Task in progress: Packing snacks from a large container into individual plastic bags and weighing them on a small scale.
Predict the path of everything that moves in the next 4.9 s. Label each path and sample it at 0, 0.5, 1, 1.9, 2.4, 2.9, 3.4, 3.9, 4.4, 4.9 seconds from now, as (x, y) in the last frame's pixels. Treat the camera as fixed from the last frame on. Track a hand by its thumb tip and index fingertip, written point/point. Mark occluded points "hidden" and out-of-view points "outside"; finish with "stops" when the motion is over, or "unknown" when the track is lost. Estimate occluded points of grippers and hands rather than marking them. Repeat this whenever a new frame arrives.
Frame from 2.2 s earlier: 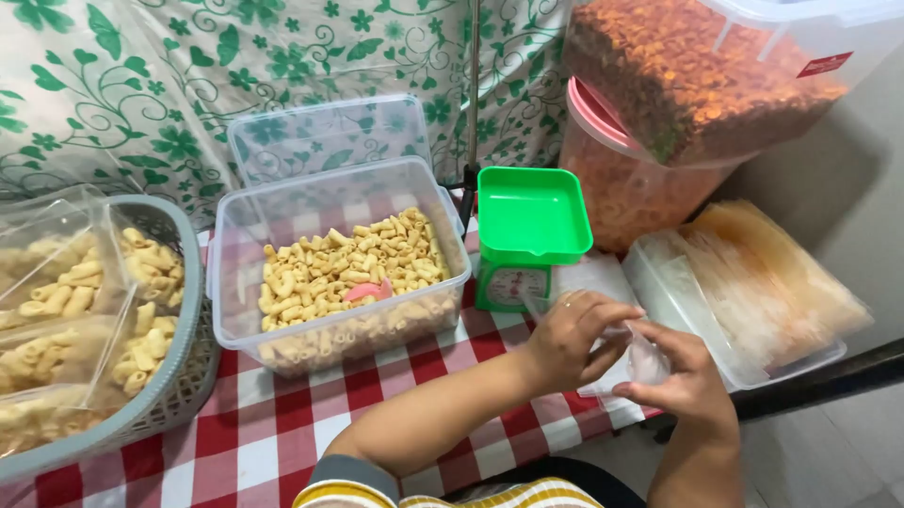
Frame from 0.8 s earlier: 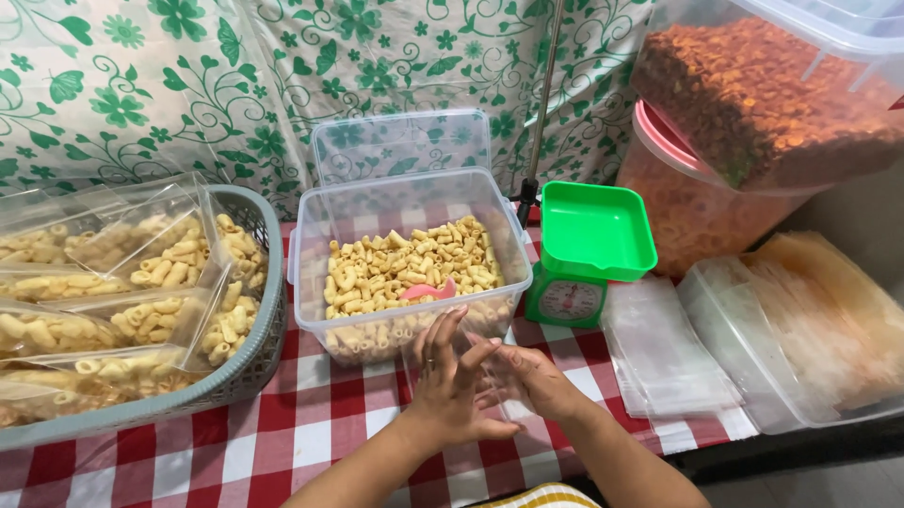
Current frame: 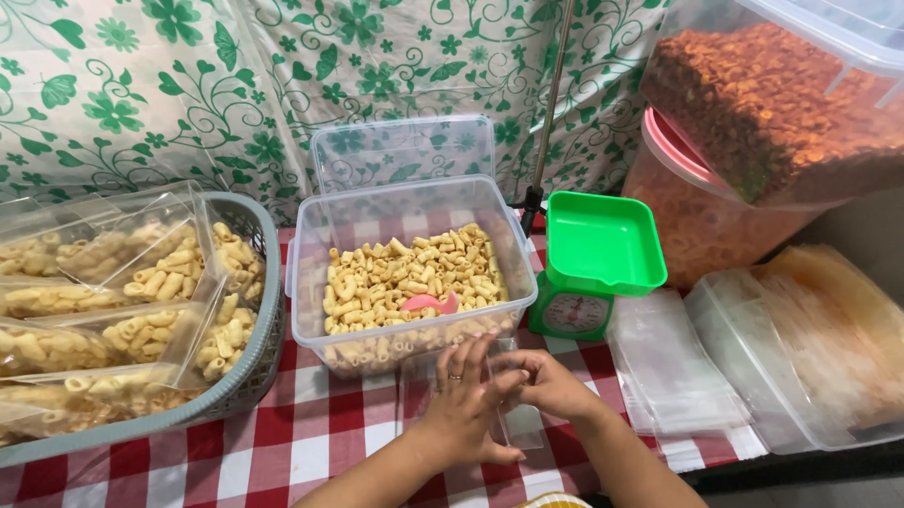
clear plastic bag: (480, 398) (492, 400) (500, 400) (458, 405) (494, 399) (459, 388) (451, 387) (447, 390) (442, 394) (441, 383)
left hand: (518, 457)/(521, 375) (508, 462)/(530, 367) (527, 430)/(509, 352) (505, 435)/(534, 383) (499, 428)/(488, 359) (446, 419)/(419, 364) (376, 396)/(363, 364) (363, 394)/(358, 380) (363, 398)/(351, 397) (356, 390)/(358, 380)
right hand: (501, 398)/(483, 367) (490, 397)/(490, 371) (504, 380)/(499, 342) (500, 425)/(483, 402) (520, 441)/(502, 371) (489, 432)/(468, 357) (494, 428)/(471, 360) (497, 430)/(473, 361) (492, 431)/(467, 365) (487, 412)/(469, 355)

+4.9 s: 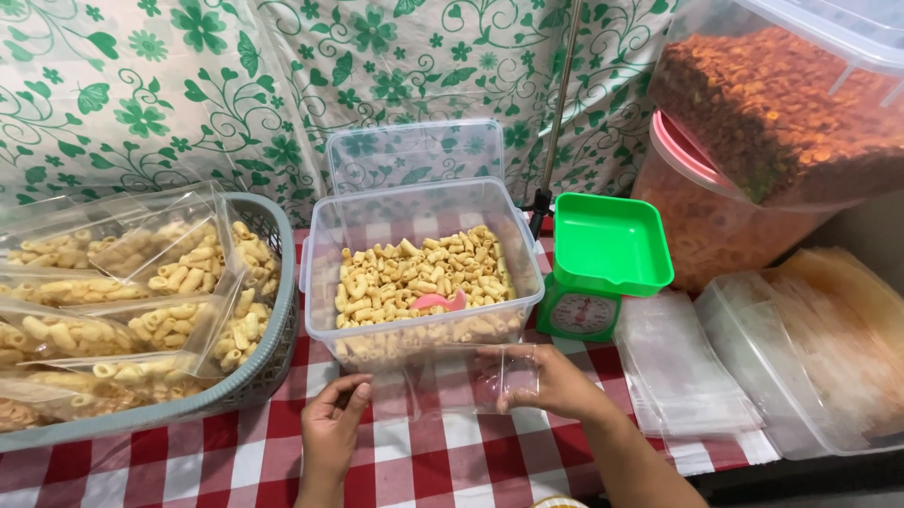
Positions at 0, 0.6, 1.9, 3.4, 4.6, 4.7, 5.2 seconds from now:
clear plastic bag: (449, 381) (457, 391) (447, 404) (446, 381) stops
left hand: (366, 387)/(369, 377) (376, 396)/(374, 409) (351, 389)/(360, 391) (350, 399)/(347, 379) (368, 410)/(361, 422) stops
right hand: (495, 410)/(477, 353) (512, 428)/(483, 360) (500, 433)/(471, 368) (495, 415)/(479, 354) (489, 416)/(477, 356) (493, 417)/(484, 353) (491, 390)/(476, 364)

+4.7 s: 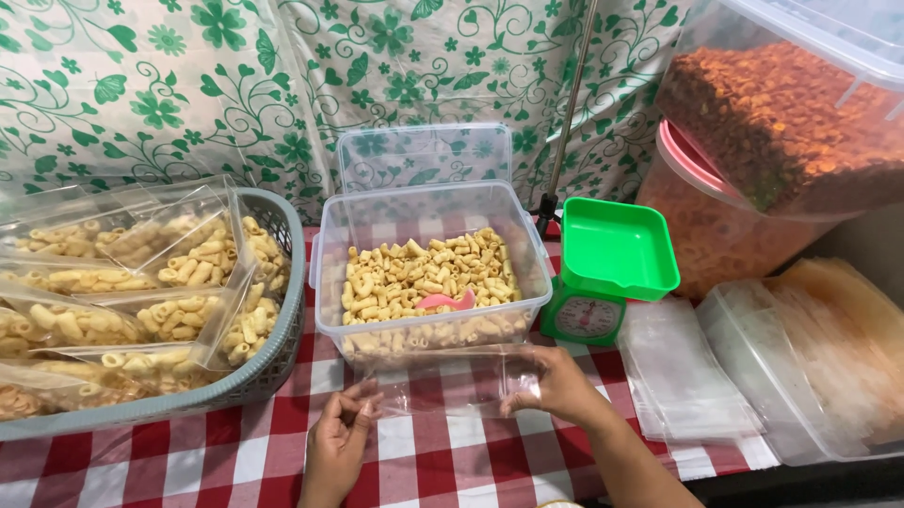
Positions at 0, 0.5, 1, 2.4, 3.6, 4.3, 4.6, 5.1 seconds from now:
clear plastic bag: (452, 380) (447, 381) (452, 381) (456, 389) (459, 378) (460, 380) (466, 393) (465, 388)
left hand: (367, 406)/(362, 421) (370, 411)/(365, 424) (370, 410)/(368, 421) (368, 398)/(372, 388) (366, 403)/(371, 389) (384, 415)/(372, 433) (395, 435)/(376, 446) (366, 409)/(366, 387)
right hand: (498, 417)/(490, 353) (497, 390)/(482, 364) (493, 418)/(484, 347) (503, 421)/(488, 360) (501, 413)/(492, 346) (505, 416)/(493, 350) (516, 427)/(499, 359) (514, 422)/(497, 357)

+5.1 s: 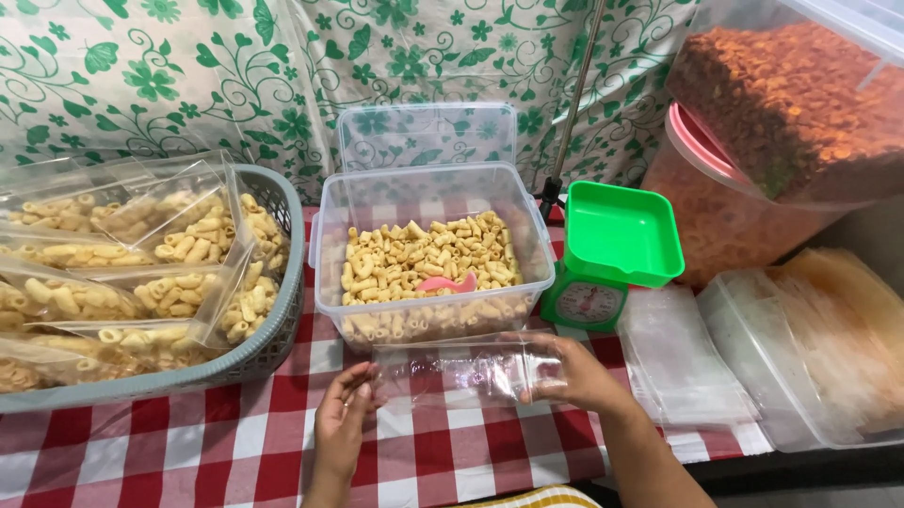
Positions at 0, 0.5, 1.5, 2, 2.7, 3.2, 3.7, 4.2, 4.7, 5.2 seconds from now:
clear plastic bag: (466, 370) (469, 372) (474, 360) (465, 359) (471, 365) (470, 375) (468, 375) (471, 375) (476, 381) (429, 371)
left hand: (366, 387)/(366, 366) (383, 382)/(388, 382) (383, 356)/(387, 351) (363, 354)/(371, 352) (394, 393)/(386, 410) (396, 418)/(380, 424) (388, 416)/(385, 412) (400, 395)/(392, 402) (403, 419)/(395, 407) (489, 417)/(461, 355)
right hand: (515, 404)/(499, 340) (525, 403)/(504, 337) (520, 398)/(515, 324) (510, 400)/(510, 325) (522, 399)/(510, 329) (524, 406)/(508, 338) (516, 414)/(509, 335) (517, 413)/(509, 338) (525, 417)/(512, 343) (475, 409)/(467, 331)

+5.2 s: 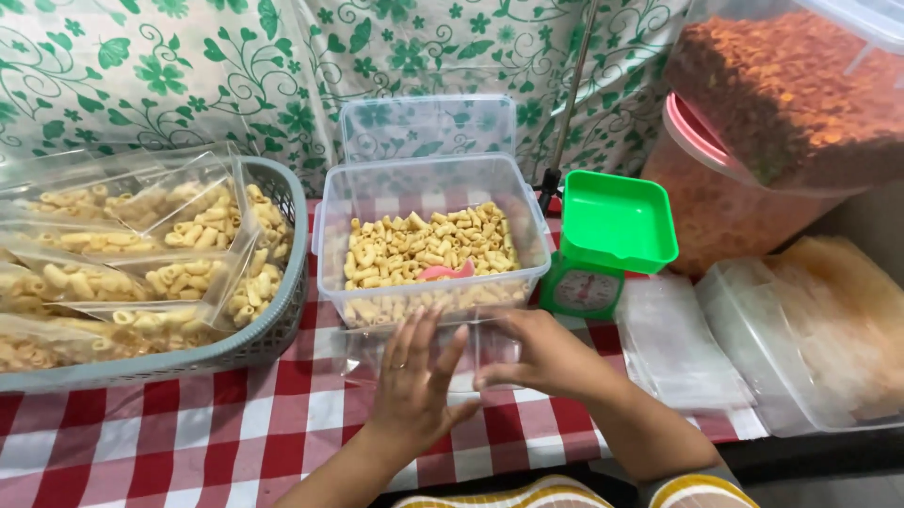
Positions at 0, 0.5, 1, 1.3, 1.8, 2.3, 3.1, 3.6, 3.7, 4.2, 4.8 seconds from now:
clear plastic bag: (431, 353) (413, 321) (337, 192) (379, 209) (379, 212) (378, 216) (378, 224) (380, 224) (380, 224) (382, 226) (392, 232)
pink plastic scoop: (445, 272) (445, 272) (451, 279) (437, 275) (428, 271) (428, 267) (432, 262) (431, 256) (431, 254) (430, 228) (486, 122)
left hand: (489, 398)/(461, 335) (446, 368)/(399, 279) (381, 220)/(291, 151) (418, 222)/(345, 169) (417, 226)/(348, 171) (414, 226)/(345, 172) (411, 232)/(345, 180) (412, 230)/(346, 178) (412, 230)/(345, 177) (413, 232)/(348, 179) (426, 237)/(371, 179)
right hand: (476, 389)/(468, 316) (545, 301)/(541, 238) (450, 270)/(458, 264) (461, 287)/(443, 261) (441, 266)/(447, 267) (442, 257)/(438, 263) (459, 244)/(456, 249) (456, 239)/(458, 248) (456, 239)/(460, 248) (452, 223)/(452, 228) (527, 110)/(524, 118)

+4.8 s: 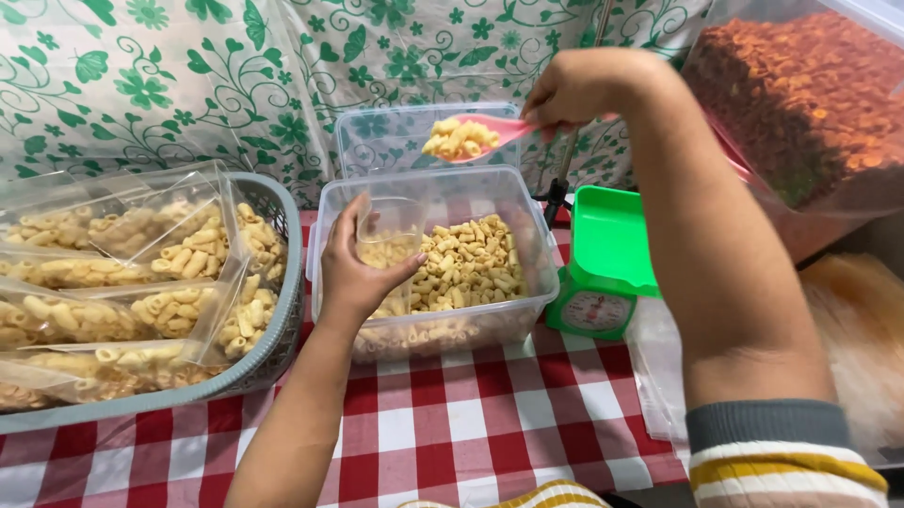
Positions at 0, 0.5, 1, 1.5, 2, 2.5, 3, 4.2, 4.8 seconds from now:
clear plastic bag: (387, 251) (405, 239) (358, 252) stops
pink plastic scoop: (487, 134) (419, 197) (422, 146) (413, 253) (408, 260) (403, 265) (408, 269) (411, 280) (418, 245)
left hand: (423, 257)/(365, 194) (442, 262)/(385, 194) (381, 248)/(316, 198) (396, 259)/(330, 202) (394, 255)/(329, 202) (394, 255)/(329, 202) (393, 257)/(326, 202) (394, 260)/(329, 203) (391, 255)/(321, 201)
right hand: (531, 121)/(528, 128) (463, 169)/(467, 175) (470, 134)/(469, 144) (433, 239)/(433, 239) (435, 252)/(433, 244) (411, 254)/(414, 255) (418, 255)/(415, 256) (421, 267)/(424, 271) (441, 234)/(440, 234)

